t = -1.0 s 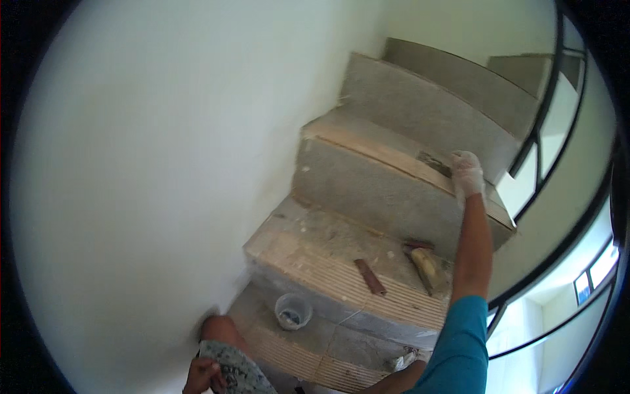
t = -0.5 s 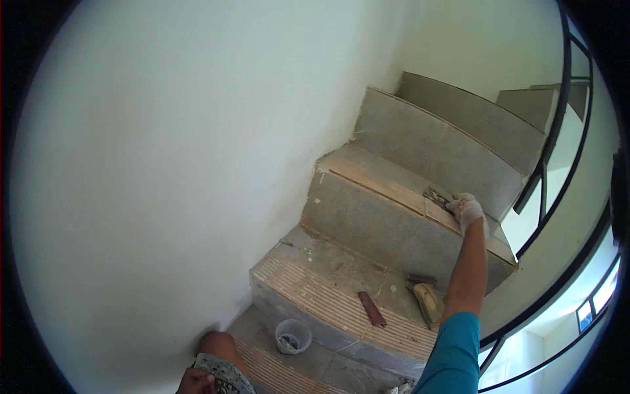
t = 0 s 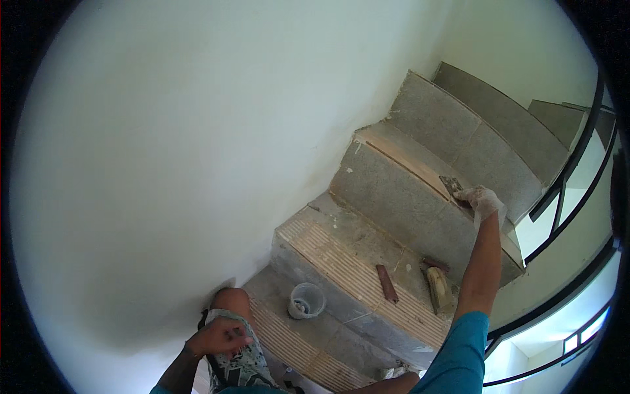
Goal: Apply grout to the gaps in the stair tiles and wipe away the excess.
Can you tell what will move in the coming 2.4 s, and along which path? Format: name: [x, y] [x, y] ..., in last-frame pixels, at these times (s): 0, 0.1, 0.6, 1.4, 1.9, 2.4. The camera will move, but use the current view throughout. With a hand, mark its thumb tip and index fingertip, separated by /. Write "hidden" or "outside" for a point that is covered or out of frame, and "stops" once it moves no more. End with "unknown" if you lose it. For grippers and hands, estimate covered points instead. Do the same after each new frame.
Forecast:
metal putty knife: [456, 191] [456, 186] [369, 198] [366, 177] [366, 171] [362, 177]
left hand: [250, 340]/[243, 341] [268, 335]/[258, 325] [322, 379]/[324, 368] [317, 377]/[327, 363] [315, 375]/[323, 360] [317, 373]/[327, 358]
right hand: [457, 196]/[466, 200] [461, 195]/[470, 195] [376, 199]/[379, 195] [364, 187]/[365, 189] [362, 183]/[363, 186] [361, 188]/[363, 189]

